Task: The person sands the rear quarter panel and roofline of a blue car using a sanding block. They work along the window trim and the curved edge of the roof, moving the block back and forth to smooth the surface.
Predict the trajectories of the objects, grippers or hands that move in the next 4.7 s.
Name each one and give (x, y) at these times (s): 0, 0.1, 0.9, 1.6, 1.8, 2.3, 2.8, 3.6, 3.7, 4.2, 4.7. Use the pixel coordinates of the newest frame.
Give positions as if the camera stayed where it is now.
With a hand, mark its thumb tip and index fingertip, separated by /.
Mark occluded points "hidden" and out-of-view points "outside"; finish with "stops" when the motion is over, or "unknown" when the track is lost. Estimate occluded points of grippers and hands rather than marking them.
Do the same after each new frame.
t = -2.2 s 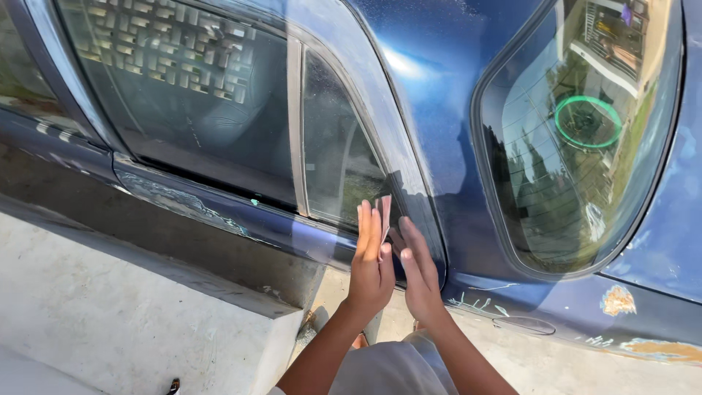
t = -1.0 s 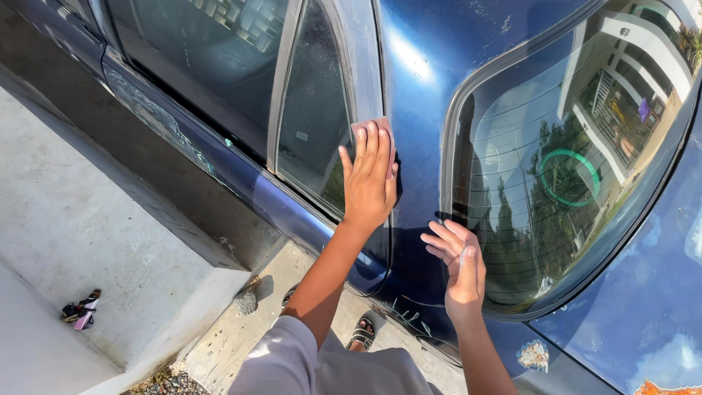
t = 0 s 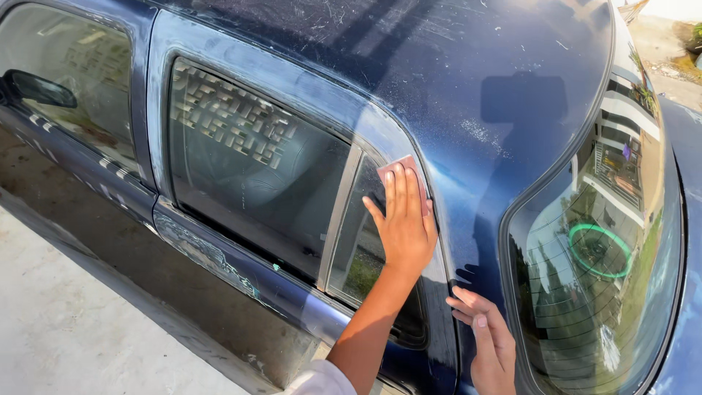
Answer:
small folded reddish-brown sandpaper: (400, 176) (408, 200) (418, 206) (347, 89) (405, 111) (413, 100) (381, 98) (328, 81) (385, 95) (326, 74) (422, 112)
left hand: (428, 209)/(411, 177) (434, 230)/(417, 196) (401, 234)/(419, 196) (249, 101)/(257, 65) (247, 85)/(256, 51) (295, 101)/(313, 71) (256, 100)/(277, 84) (231, 78)/(249, 61) (232, 80)/(250, 63) (237, 86)/(252, 68) (243, 86)/(256, 71)
right hand: (482, 315)/(462, 294) (467, 310)/(455, 288) (406, 248)/(415, 224) (337, 122)/(350, 99) (372, 133)/(390, 117) (373, 123)/(389, 108) (353, 126)/(366, 107) (319, 109)/(329, 87) (353, 123)/(366, 107) (323, 104)/(332, 83) (385, 128)/(400, 115)

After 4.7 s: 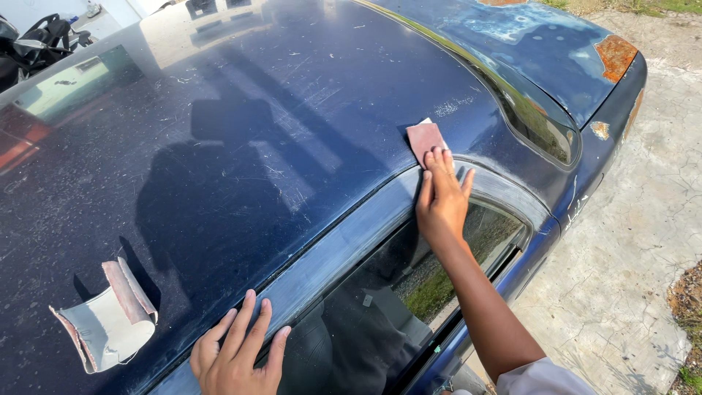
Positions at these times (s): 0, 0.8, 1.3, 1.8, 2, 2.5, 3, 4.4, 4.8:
small folded reddish-brown sandpaper: (427, 144) (345, 222) (409, 165) (330, 226) (368, 177) (342, 194) (379, 165) (328, 225) (351, 199)
left hand: (288, 326)/(268, 304) (286, 329)/(269, 305) (288, 326)/(260, 297) (288, 326)/(251, 295) (289, 323)/(248, 293) (290, 323)/(242, 293) (294, 321)/(248, 290) (296, 319)/(257, 292) (306, 303)/(275, 273)
right hand: (419, 181)/(411, 164) (372, 246)/(363, 227) (403, 211)/(399, 188) (358, 250)/(350, 231) (379, 222)/(375, 199) (362, 229)/(354, 211) (389, 204)/(384, 184) (360, 242)/(349, 224) (369, 229)/(362, 213)

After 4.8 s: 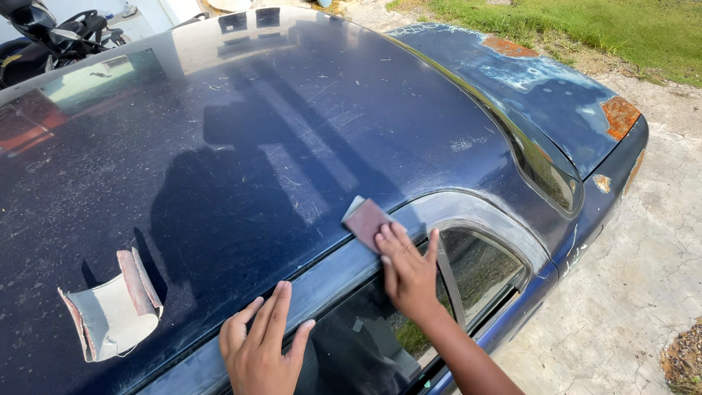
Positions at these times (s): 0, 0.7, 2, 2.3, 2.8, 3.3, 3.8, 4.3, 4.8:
small folded reddish-brown sandpaper: (369, 223) (439, 188) (438, 182) (437, 178) (384, 207) (425, 198) (437, 197) (297, 259) (339, 233)
left hand: (312, 320)/(287, 285) (359, 291)/(339, 252) (359, 290)/(336, 253) (363, 287)/(339, 250) (362, 290)/(333, 253) (362, 292)/(335, 256) (342, 314)/(311, 274) outside/(134, 389) outside
right hand: (382, 255)/(378, 237) (431, 225)/(429, 206) (431, 217)/(424, 200) (430, 212)/(425, 194) (405, 238)/(400, 220) (434, 236)/(434, 215) (427, 236)/(424, 217) (332, 280)/(325, 262) (342, 268)/(340, 250)

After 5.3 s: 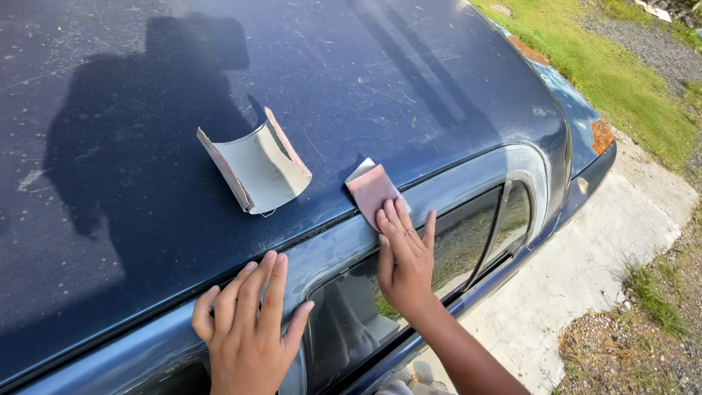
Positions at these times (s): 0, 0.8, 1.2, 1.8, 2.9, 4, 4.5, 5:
small folded reddish-brown sandpaper: (374, 193) (464, 158) (376, 199) (355, 200) (394, 175) (404, 168) (333, 197) (370, 184)
left hand: (312, 297)/(284, 259) (313, 304)/(284, 264) (312, 302)/(280, 261) (312, 302)/(279, 259) (312, 302)/(278, 256) (295, 321)/(275, 259) (271, 325)/(260, 256) (265, 329)/(266, 266)
right hand: (407, 217)/(402, 200) (448, 200)/(442, 179) (405, 220)/(404, 199) (383, 234)/(379, 213) (397, 222)/(387, 206) (400, 215)/(394, 198) (360, 237)/(354, 217) (378, 230)/(370, 214)

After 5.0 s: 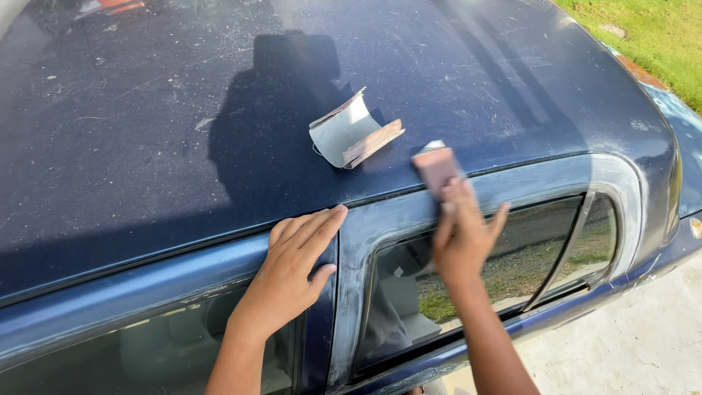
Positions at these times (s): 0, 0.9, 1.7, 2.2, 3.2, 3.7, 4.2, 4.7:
small folded reddish-brown sandpaper: (439, 170) (401, 186) (485, 173) (423, 201) (405, 174) (405, 176) (380, 186) (399, 185)
left hand: (334, 269)/(346, 213) (341, 268)/(348, 213) (362, 257)/(350, 208) (358, 260)/(348, 208) (379, 288)/(318, 197) (268, 291)/(220, 235) (193, 317)/(162, 262) (264, 286)/(249, 236)
right hand: (440, 212)/(435, 196) (425, 218)/(424, 199) (476, 214)/(474, 199) (443, 228)/(442, 210) (398, 218)/(391, 201) (395, 218)/(391, 202) (371, 224)/(368, 207) (384, 224)/(384, 207)

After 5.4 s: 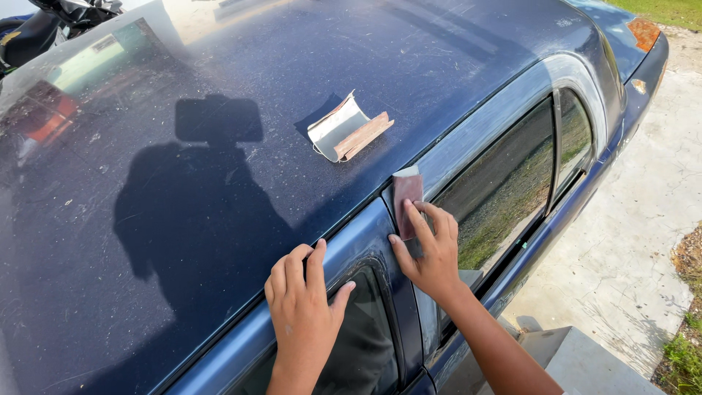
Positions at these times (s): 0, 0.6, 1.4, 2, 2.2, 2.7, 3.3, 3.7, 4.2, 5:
small folded reddish-brown sandpaper: (408, 202) (409, 202) (411, 223) (407, 204) (390, 174) (410, 208) (409, 213) (409, 213) (392, 181) (411, 218)
left hand: (352, 286)/(323, 247) (353, 284)/(323, 247) (380, 259)/(352, 226) (380, 252)/(351, 223) stops
right hand: (393, 236)/(405, 206) (414, 216)/(403, 198) (402, 247)/(393, 224) (401, 226)/(389, 205) (388, 208)/(376, 186) (404, 229)/(391, 210) (404, 233)/(391, 215) (404, 232)/(392, 215) (390, 210)/(377, 191) (406, 238)/(392, 219)

